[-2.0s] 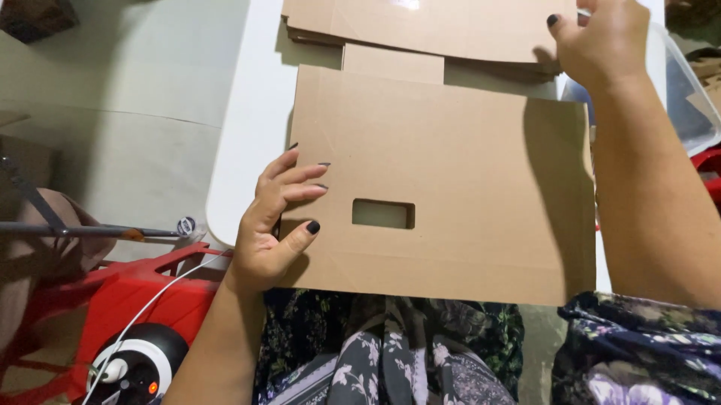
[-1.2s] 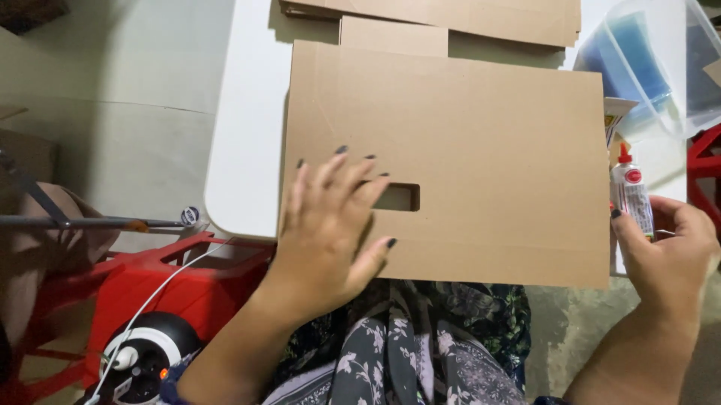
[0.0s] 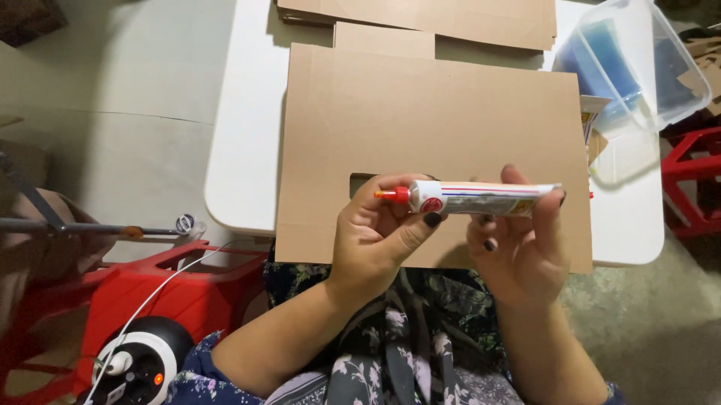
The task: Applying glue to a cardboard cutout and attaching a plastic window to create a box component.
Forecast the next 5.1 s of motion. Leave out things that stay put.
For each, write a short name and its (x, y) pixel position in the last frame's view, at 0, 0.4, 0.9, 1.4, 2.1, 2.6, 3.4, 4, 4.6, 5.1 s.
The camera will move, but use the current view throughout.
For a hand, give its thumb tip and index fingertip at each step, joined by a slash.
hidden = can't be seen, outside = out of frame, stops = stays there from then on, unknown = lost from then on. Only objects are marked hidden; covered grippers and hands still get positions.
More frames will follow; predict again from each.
white glue tube with red nozzle: (479, 198) (550, 133) (413, 147) (427, 148) (419, 147) (406, 132) (380, 160) (369, 161) (379, 140) (385, 134)
left hand: (433, 222)/(421, 186) (383, 203)/(338, 116) (377, 223)/(358, 145) (397, 200)/(405, 183) (395, 192)/(406, 184) (385, 183)/(395, 173) (316, 181)/(337, 157) stops
right hand: (556, 196)/(509, 173) (675, 94)/(579, 83) (460, 84)/(413, 100) (453, 76)/(415, 104) (444, 75)/(409, 101) (418, 104)/(392, 98) (381, 161)/(373, 143) (370, 166)/(362, 144) (374, 142)/(362, 135) (380, 139)/(375, 121)

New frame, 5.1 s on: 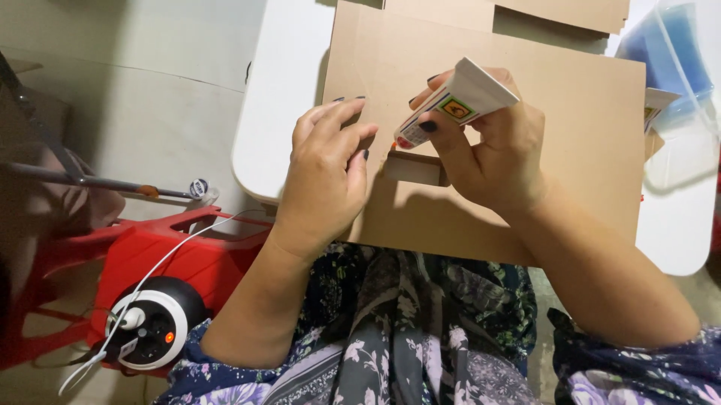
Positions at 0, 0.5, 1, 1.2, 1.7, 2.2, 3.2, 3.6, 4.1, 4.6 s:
white glue tube with red nozzle: (446, 109) (435, 116) (430, 126) (437, 115) (459, 106) (484, 110) (524, 119) (530, 133) (529, 165) (510, 169)
right hand: (433, 115)/(427, 95) (420, 121)/(410, 107) (411, 135)/(414, 108) (424, 120)/(423, 96) (443, 113)/(452, 88) (472, 115)/(481, 92) (514, 120)/(509, 103) (513, 136)/(509, 120) (505, 176)/(524, 148) (487, 181)/(496, 154)

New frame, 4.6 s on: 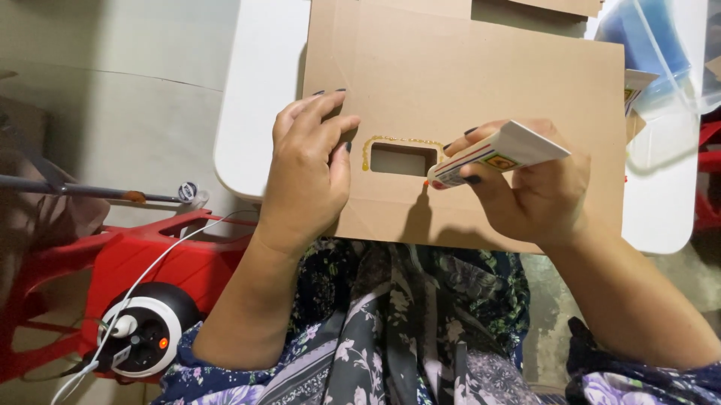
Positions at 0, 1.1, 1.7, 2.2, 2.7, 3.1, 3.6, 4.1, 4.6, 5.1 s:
white glue tube with red nozzle: (490, 155) (414, 141) (413, 139) (581, 118) (542, 133) (522, 148) (528, 140) (612, 123) (574, 152) (501, 205)
right hand: (468, 169)/(476, 141) (386, 154)/(383, 131) (392, 155)/(393, 120) (604, 93)/(594, 82) (543, 126)/(535, 110) (503, 147)/(499, 135) (508, 143)/(510, 119) (664, 102)/(643, 82) (614, 148)/(596, 133) (497, 243)/(507, 230)

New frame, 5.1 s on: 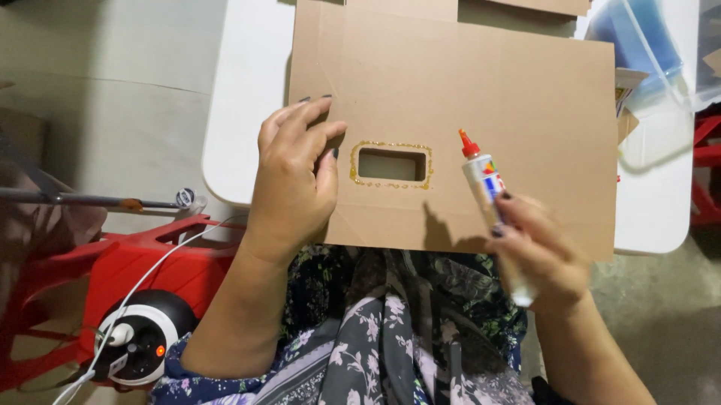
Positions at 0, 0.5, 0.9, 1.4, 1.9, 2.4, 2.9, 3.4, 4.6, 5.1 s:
white glue tube with red nozzle: (493, 208) (707, 214) (663, 191) (640, 179) stops
small clear plastic window sheet: hidden hidden hidden hidden hidden hidden (554, 46) (460, 51) (409, 58) (408, 63)
left hand: (320, 155)/(343, 128) (318, 155)/(343, 129) (319, 156)/(342, 129) (320, 157)/(343, 130) (356, 124)/(380, 96) (384, 44)/(412, 13) (400, 42)/(418, 22) (401, 40)/(409, 38) (388, 19)/(385, 32) (388, 20)/(384, 33)
right hand: (488, 248)/(497, 235) (678, 226)/(680, 222) (621, 226)/(642, 205) (610, 231)/(625, 190) (702, 51)/(711, 40) (694, 23)/(681, 25) (591, 2)/(585, 5) (518, 21)/(504, 35) (660, 32)/(667, 20) (653, 32)/(665, 15)

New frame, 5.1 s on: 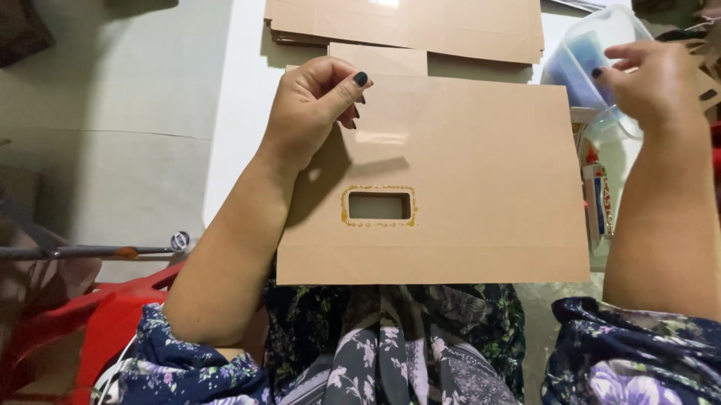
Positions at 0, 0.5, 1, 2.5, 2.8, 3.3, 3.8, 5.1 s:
small clear plastic window sheet: (385, 115) (396, 108) (380, 202) stops
left hand: (365, 81)/(362, 91) (366, 84)/(365, 91) (346, 184)/(348, 184) (331, 206)/(344, 189) (341, 210)/(345, 196) stops
right hand: (598, 71)/(607, 56) (436, 99)/(438, 63) (416, 177)/(409, 168) (408, 186)/(400, 177) (412, 182)/(400, 180) (417, 182)/(404, 177) (445, 176)/(431, 167) (434, 230)/(413, 217)

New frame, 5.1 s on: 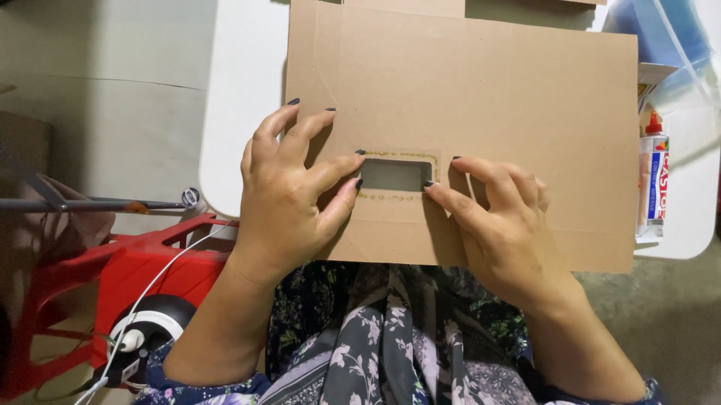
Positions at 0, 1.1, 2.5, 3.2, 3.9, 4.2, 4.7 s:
left hand: (352, 183)/(358, 166) (381, 192)/(387, 164) (392, 204)/(400, 156) (357, 177)/(343, 161) stops
right hand: (458, 208)/(435, 193) (458, 196)/(438, 174) (435, 187)/(427, 165) (440, 185)/(424, 163) (429, 223)/(410, 204) (440, 226)/(429, 204) (466, 206)/(437, 196)

